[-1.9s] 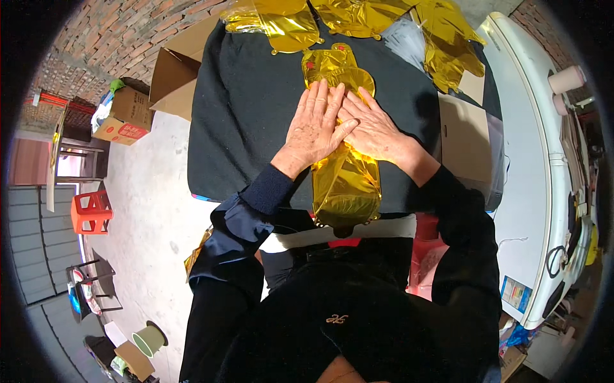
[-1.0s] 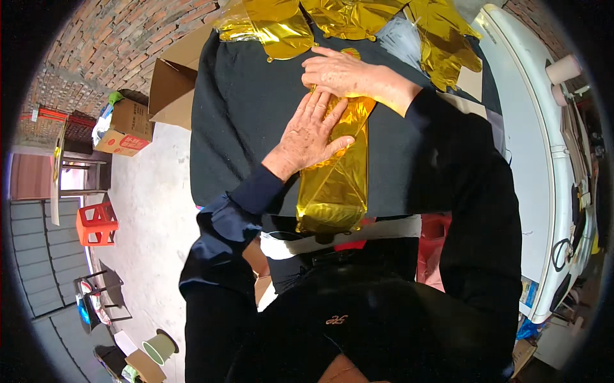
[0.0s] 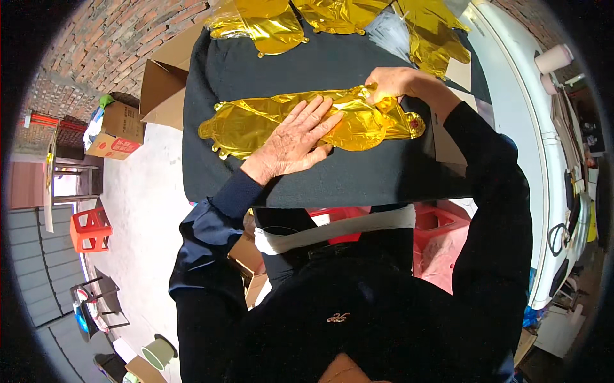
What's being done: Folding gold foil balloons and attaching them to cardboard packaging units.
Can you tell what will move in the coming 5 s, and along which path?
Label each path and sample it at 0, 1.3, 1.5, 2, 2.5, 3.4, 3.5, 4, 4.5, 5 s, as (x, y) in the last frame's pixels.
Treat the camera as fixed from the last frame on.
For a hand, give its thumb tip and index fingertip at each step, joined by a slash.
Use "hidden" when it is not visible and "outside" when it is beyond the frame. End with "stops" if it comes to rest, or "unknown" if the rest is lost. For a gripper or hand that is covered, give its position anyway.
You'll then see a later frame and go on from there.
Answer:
gold foil balloon: (312, 122) (304, 122) (303, 121) (301, 122) (299, 122) (300, 122) (302, 122) stops
left hand: (326, 148)/(338, 113) (336, 142)/(340, 109) (333, 135)/(340, 110) unknown
right hand: (368, 104)/(369, 101) (371, 129)/(369, 120) (371, 122)/(369, 113) (398, 89)/(388, 108) (362, 101)/(355, 107) (369, 103)/(365, 91) (379, 105)/(376, 88) (363, 116)/(353, 103) (375, 120)/(363, 109) (338, 136)/(325, 102)

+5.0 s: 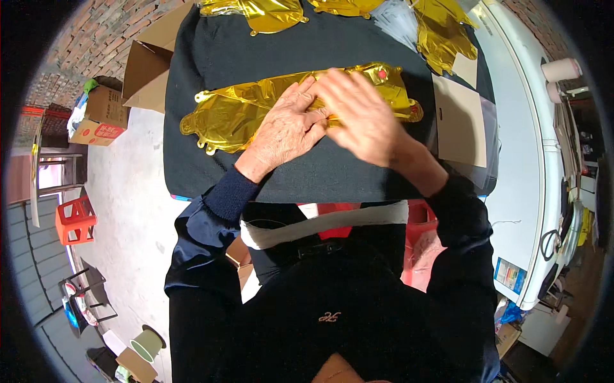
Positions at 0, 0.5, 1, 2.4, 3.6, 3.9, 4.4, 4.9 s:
gold foil balloon: (299, 107) (296, 105) (296, 104) (323, 108) (321, 132) (320, 135) (324, 137) (326, 144)
left hand: (320, 123)/(332, 105) (327, 124)/(333, 107) (332, 112)/(321, 78) (326, 109)/(332, 83) (334, 127)/(349, 95) (342, 126)/(351, 93) (346, 131)/(352, 93) (344, 139)/(358, 102)
right hand: (334, 124)/(322, 87) (335, 105)/(330, 69) (335, 102)/(329, 71) (341, 138)/(366, 108) (363, 160)/(356, 122) (363, 163)/(357, 125) (375, 204)/(375, 161) (375, 186)/(361, 167)

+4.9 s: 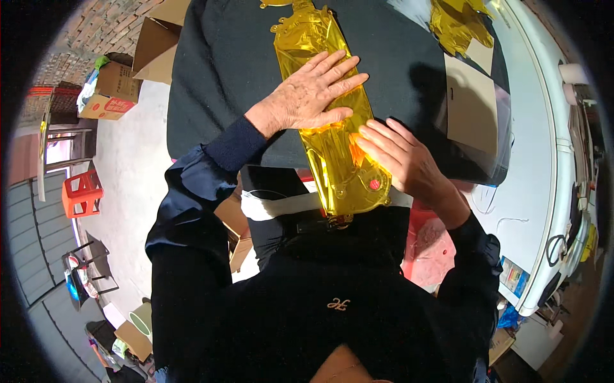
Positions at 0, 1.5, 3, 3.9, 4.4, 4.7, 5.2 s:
gold foil balloon: (332, 115) (318, 74) (314, 77) (312, 73) (308, 70) stops
left hand: (351, 111)/(367, 75) (317, 126)/(303, 119) (345, 139)/(332, 88) (346, 141)/(331, 92) (335, 134)/(330, 93) (324, 126)/(321, 86) (342, 111)/(312, 80)
right hand: (380, 162)/(367, 140) (352, 91)/(358, 95) (337, 94)/(342, 101) (363, 109)/(368, 103) (324, 132)/(327, 83) (328, 127)/(331, 82) (336, 119)/(328, 85)

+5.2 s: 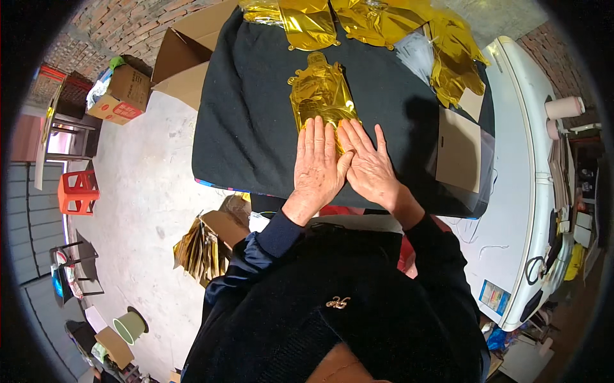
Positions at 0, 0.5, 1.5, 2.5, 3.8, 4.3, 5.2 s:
gold foil balloon: (323, 110) (331, 119) (339, 134) (345, 140) (355, 154) (353, 155) (357, 165)
left hand: (351, 153)/(328, 124) (348, 157)/(330, 124) (316, 143)/(334, 122) (337, 145)/(345, 115) (334, 156)/(350, 132) (337, 150)/(353, 117) (346, 159)/(355, 128)
right hand: (344, 159)/(340, 128) (351, 102)/(340, 89) (340, 109)/(336, 97) (349, 113)/(355, 105) (354, 123)/(367, 124) (358, 125)/(368, 126) (367, 139)/(380, 146)

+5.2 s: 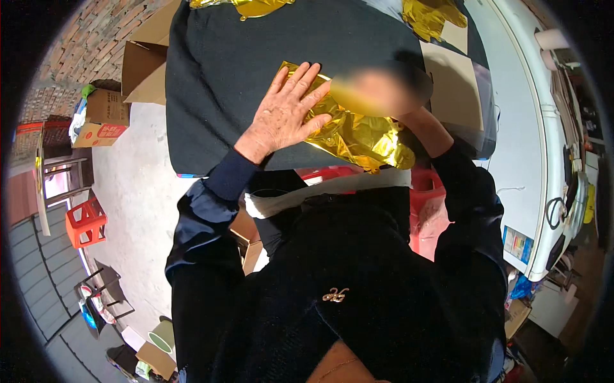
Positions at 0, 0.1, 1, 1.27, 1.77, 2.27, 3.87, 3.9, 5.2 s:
gold foil balloon: (343, 120) (346, 122) (334, 133) (333, 140) (320, 113) (317, 111) (314, 105) stops
left hand: (329, 116)/(332, 82) (329, 117)/(333, 83) (324, 129)/(341, 97) (323, 134)/(345, 104) (321, 137)/(347, 104) (312, 99)/(343, 87) (318, 156)/(305, 147) (317, 155)/(305, 147) unknown
right hand: (349, 91)/(365, 95) (356, 98)/(369, 100) (389, 165)/(373, 134) (369, 155)/(351, 139) (346, 126)/(344, 122) (329, 109)/(348, 114) (335, 104)/(346, 106) stops

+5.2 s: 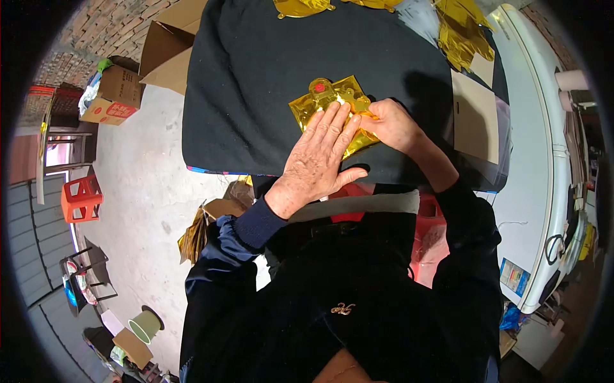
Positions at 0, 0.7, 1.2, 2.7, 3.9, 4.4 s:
right hand: (357, 120)/(363, 123) (383, 131)/(389, 133) (384, 130)/(391, 134) (338, 166)/(343, 118) unknown

